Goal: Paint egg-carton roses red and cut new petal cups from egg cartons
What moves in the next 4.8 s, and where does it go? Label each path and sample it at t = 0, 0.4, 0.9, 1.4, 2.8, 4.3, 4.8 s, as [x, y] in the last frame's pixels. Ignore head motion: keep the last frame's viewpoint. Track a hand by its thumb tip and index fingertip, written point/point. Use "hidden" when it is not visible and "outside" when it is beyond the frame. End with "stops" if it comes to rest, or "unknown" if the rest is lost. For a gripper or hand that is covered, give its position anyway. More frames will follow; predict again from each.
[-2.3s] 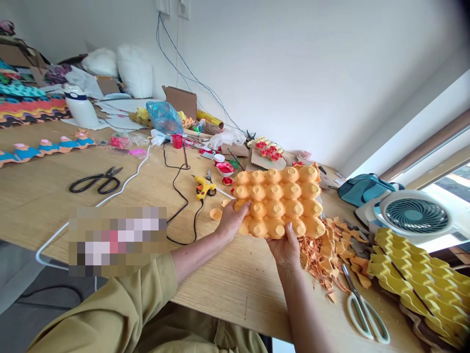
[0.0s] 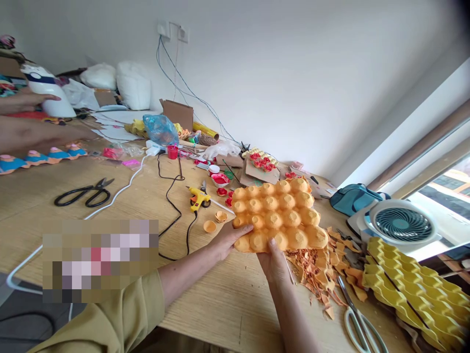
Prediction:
orange egg carton tray: [278, 216] [280, 216] [280, 217] [281, 219] [279, 221] [298, 237] [282, 245]
left hand: [256, 225]/[255, 221] [260, 234]/[258, 229] [261, 238]/[260, 232] [261, 240]/[261, 232] [264, 242]/[264, 235] [263, 214]/[266, 211] [259, 216]/[259, 214]
right hand: [271, 236]/[270, 218] [272, 235]/[276, 221] [278, 238]/[280, 224] [277, 239]/[279, 225] unknown

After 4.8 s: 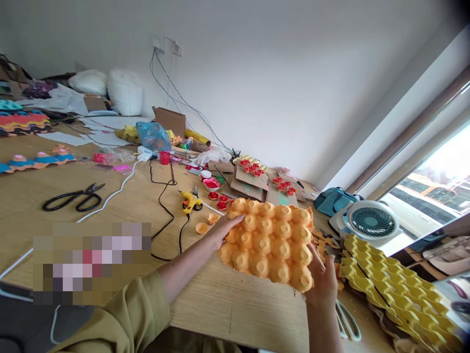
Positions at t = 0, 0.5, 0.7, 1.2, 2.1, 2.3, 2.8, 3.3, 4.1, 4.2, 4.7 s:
orange egg carton tray: [268, 242] [254, 242] [255, 243] [261, 245] [258, 251] [259, 251] [257, 256] [255, 261] [266, 242] [268, 242] [265, 239]
left hand: [247, 216]/[248, 215] [236, 213]/[230, 210] [236, 214]/[233, 212] [241, 216]/[239, 216] [237, 211]/[232, 215] [233, 206]/[236, 213] unknown
right hand: [326, 254]/[301, 242] [287, 241]/[276, 232] [289, 238]/[276, 232] [296, 235]/[281, 231] [293, 239]/[277, 238] [293, 235]/[274, 234] unknown

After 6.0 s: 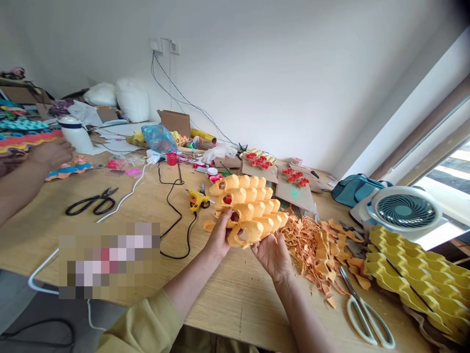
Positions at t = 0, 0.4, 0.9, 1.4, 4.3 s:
orange egg carton tray: [248, 209] [274, 208] [269, 211] [274, 208] [337, 234]
left hand: [234, 208]/[235, 210] [258, 228]/[255, 221] [265, 240]/[265, 236] [263, 238]/[262, 234] [241, 218]/[239, 217]

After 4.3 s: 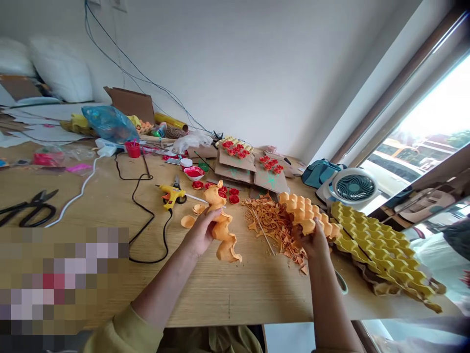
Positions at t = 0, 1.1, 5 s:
orange egg carton tray: [308, 214] [305, 223] [305, 223]
orange egg carton strip: [221, 222] [224, 225] [271, 216]
left hand: [223, 210]/[220, 210] [235, 217]/[225, 206] [238, 237]/[237, 232]
right hand: [311, 213]/[308, 216] [226, 232]/[228, 220] [277, 212]/[273, 210]

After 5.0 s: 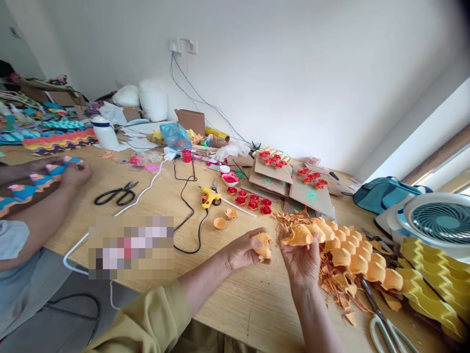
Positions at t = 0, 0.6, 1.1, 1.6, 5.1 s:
orange egg carton strip: [307, 233] [301, 232] [289, 231] [279, 231] [281, 231]
orange egg carton cup: [262, 246] [250, 232] hidden hidden hidden
left hand: [267, 247]/[266, 242] [257, 237]/[256, 236] [264, 229]/[266, 220] [268, 240]/[266, 224] [255, 226]/[256, 226]
right hand: [316, 230]/[310, 227] [298, 230]/[296, 225] [281, 230]/[277, 226] [291, 229]/[286, 221] [279, 227]/[276, 222]

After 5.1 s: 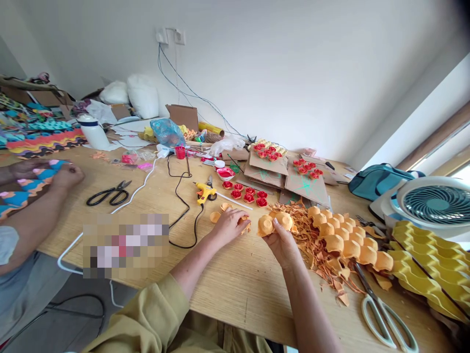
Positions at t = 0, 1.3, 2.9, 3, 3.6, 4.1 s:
orange egg carton strip: [275, 223] [262, 218] hidden hidden [265, 230] [260, 228]
orange egg carton cup: hidden hidden [230, 204] [231, 203] [242, 211] [244, 212]
left hand: [250, 219]/[251, 219] [262, 227]/[257, 209] [228, 194]/[232, 191] [228, 194]/[232, 190] [239, 203]/[242, 195] [241, 205]/[243, 199]

